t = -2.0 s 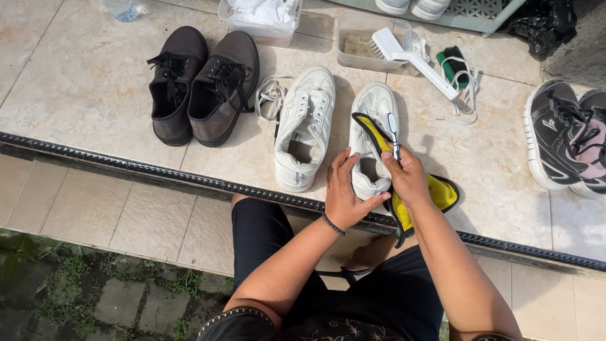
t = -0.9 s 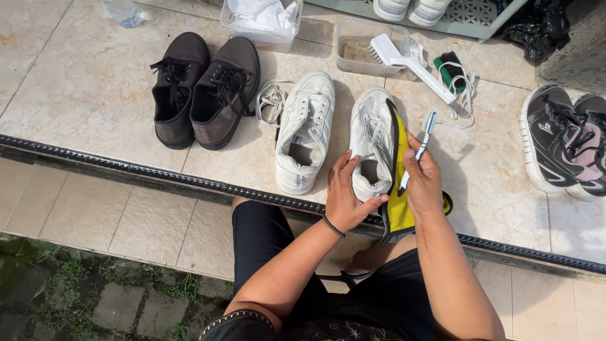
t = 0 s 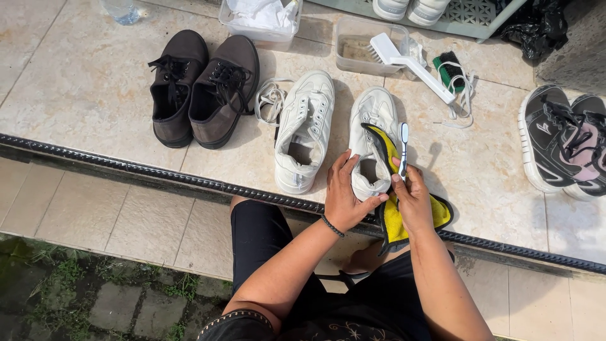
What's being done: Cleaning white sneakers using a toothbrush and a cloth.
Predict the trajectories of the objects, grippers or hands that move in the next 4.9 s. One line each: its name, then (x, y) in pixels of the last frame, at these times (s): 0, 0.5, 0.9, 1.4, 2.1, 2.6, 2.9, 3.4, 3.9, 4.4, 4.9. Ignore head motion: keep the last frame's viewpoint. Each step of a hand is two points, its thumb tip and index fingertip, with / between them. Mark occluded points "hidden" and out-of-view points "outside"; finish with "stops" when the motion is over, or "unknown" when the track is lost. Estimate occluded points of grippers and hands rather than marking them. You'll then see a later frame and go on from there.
yellow and grey cloth: (398, 192) (396, 192) (401, 186) (395, 186) (404, 145) (406, 158) (404, 176) (410, 142) (403, 154) (406, 164) (407, 185)
blue and white toothbrush: (403, 154) (421, 163) (437, 147) (402, 145) (431, 103) (384, 119) (396, 135) (439, 101) (393, 111) (400, 124) (406, 143)
right hand: (395, 173)/(395, 157) (395, 173)/(398, 175) (416, 163)/(415, 167) (392, 159)/(386, 148) (412, 116)/(414, 107) (383, 132)/(380, 121) (387, 151)/(384, 142) (417, 118)/(416, 106) (389, 131)/(385, 121) (391, 142)/(388, 133) (394, 157)/(390, 148)

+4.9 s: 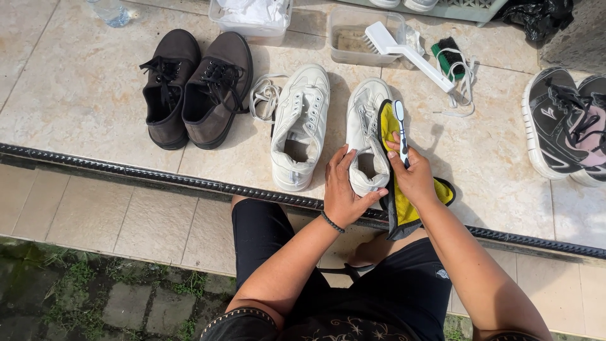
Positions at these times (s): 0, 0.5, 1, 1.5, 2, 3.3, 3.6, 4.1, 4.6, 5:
white sneaker: (368, 137) (369, 136) (369, 136) (372, 138) (380, 141) (373, 148) (375, 154) stops
yellow and grey cloth: (404, 178) (401, 192) (393, 119) (387, 138) (388, 144) (381, 149) (386, 152) (378, 138) (371, 127) (370, 129)
blue and white toothbrush: (402, 135) (417, 149) (409, 69) (350, 115) (430, 98) (424, 121) stops
left hand: (388, 193)/(355, 152) (388, 193)/(354, 152) (386, 192)/(361, 155) (387, 194)/(362, 155) (400, 158)/(388, 128) (380, 191)/(357, 160) (371, 159)/(357, 148) (392, 154)/(384, 127) (362, 134)/(363, 118) (355, 137)/(356, 125)
right hand: (391, 150)/(387, 141) (401, 169)/(397, 163) (393, 87)/(388, 82) (353, 127)/(352, 128) (414, 118)/(410, 111) (410, 143)/(414, 139) stops

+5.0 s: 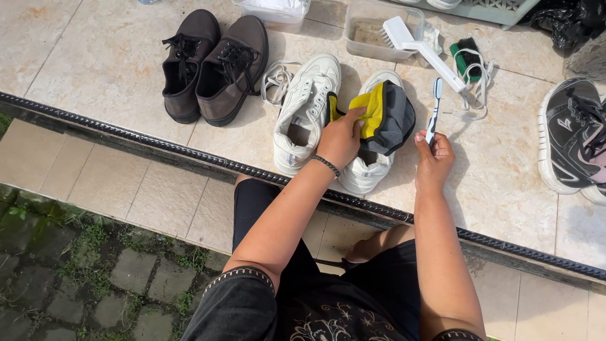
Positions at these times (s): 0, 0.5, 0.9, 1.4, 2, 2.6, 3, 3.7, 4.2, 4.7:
yellow and grey cloth: (377, 116) (382, 121) (347, 50) (360, 87) (361, 89) (360, 89) (361, 91) (370, 93) (379, 91) (380, 95)
blue and white toothbrush: (435, 112) (437, 112) (437, 113) (436, 112) (429, 117) (437, 132) (436, 133) (440, 139) (453, 147) (440, 142)
left hand: (361, 122)/(363, 111) (383, 107)/(375, 101) (320, 40)/(326, 44) (380, 117)/(377, 111) (376, 113)/(374, 115) (382, 124)/(376, 113) (380, 137)/(378, 129) (379, 134)/(377, 107) (380, 126)/(392, 106) (389, 134)/(386, 123)
right hand: (418, 134)/(422, 132) (420, 134)/(423, 131) (420, 137)/(423, 135) (419, 135)/(423, 131) (389, 139)/(409, 140) (399, 141)/(411, 148) (401, 139)/(406, 146) (403, 142)/(413, 155) (413, 146)/(425, 160) (404, 144)/(413, 159)

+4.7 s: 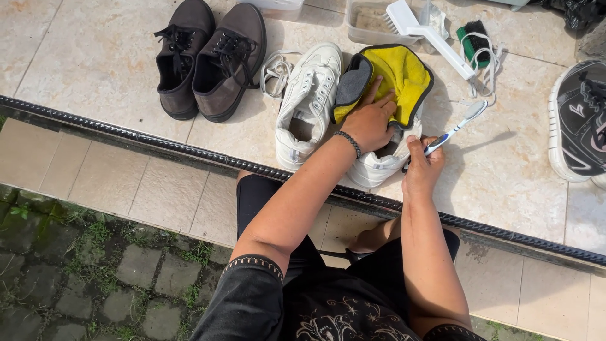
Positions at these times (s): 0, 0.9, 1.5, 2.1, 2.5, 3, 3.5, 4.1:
white sneaker: (390, 130) (392, 127) (390, 126) (389, 125) (391, 128) (414, 125) (401, 122) (399, 118)
yellow and grey cloth: (386, 85) (379, 115) (379, 127) (377, 122) (374, 121) (396, 125) (384, 128) (365, 157)
blue and white toothbrush: (449, 134) (446, 132) (447, 129) (447, 131) (451, 132) (475, 149) (470, 139) (471, 140)
left hand: (395, 126)/(392, 114) (360, 169)/(365, 139) (392, 190)/(390, 162) (407, 176)/(404, 152) (359, 149)/(368, 148) (419, 173)/(429, 148) (371, 170)/(373, 145) (397, 197)/(375, 150)
right hand: (411, 136)/(420, 151) (408, 135)/(416, 153) (417, 136)/(416, 143) (413, 135)/(412, 147) (409, 140)/(422, 155) (428, 152)/(441, 161) (422, 144)/(433, 155) (424, 146)/(436, 155)

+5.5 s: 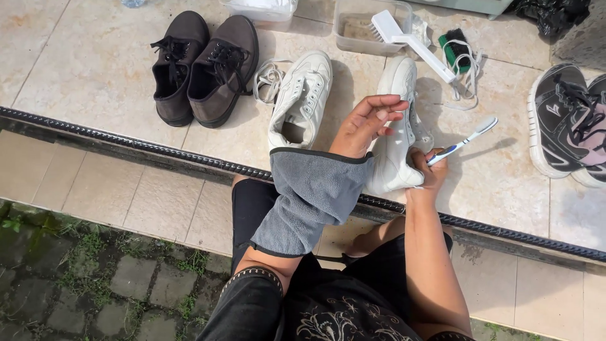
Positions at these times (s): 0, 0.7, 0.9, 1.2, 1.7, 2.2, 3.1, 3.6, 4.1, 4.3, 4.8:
yellow and grey cloth: (312, 194) (311, 125) (311, 116) (356, 134) (345, 124) (348, 133) (344, 125) stops
blue and white toothbrush: (460, 144) (460, 141) (459, 142) (460, 141) (461, 145) (458, 146) (446, 158) (438, 154) (423, 113) (411, 129) (405, 141)
left hand: (386, 114)/(396, 97) (404, 106)/(404, 126) (390, 103)/(398, 92) (403, 49)/(393, 48) (388, 120)/(373, 115) (359, 165)/(368, 117) (383, 188)/(366, 134) (392, 187)/(374, 137) (391, 186)/(370, 136) (391, 186)/(370, 136) (392, 186)/(372, 142)
right hand: (414, 148)/(423, 158) (412, 147)/(423, 157) (414, 151)/(426, 159) (413, 151)/(425, 160) (414, 149)/(426, 158) (416, 150)/(423, 160) (418, 166)/(422, 174) (440, 164)/(431, 166) (439, 134)/(433, 116) (433, 145)/(422, 129) (431, 152)/(417, 139)

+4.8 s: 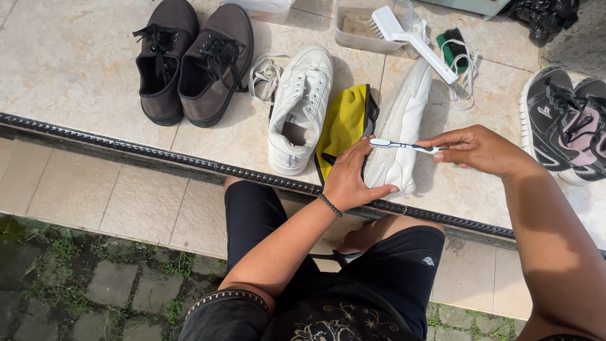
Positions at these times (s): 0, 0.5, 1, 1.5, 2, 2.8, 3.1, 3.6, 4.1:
blue and white toothbrush: (406, 146) (429, 106) (430, 104) (415, 131) (438, 83) (417, 125) (424, 112) (416, 129) (435, 105)
right hand: (433, 158)/(418, 144) (449, 126)/(442, 107) (450, 126)/(443, 109) (443, 144)/(428, 130) (456, 106)/(451, 86) (445, 139)/(429, 124) (446, 130)/(436, 112) (442, 142)/(427, 129) (455, 128)/(447, 108)

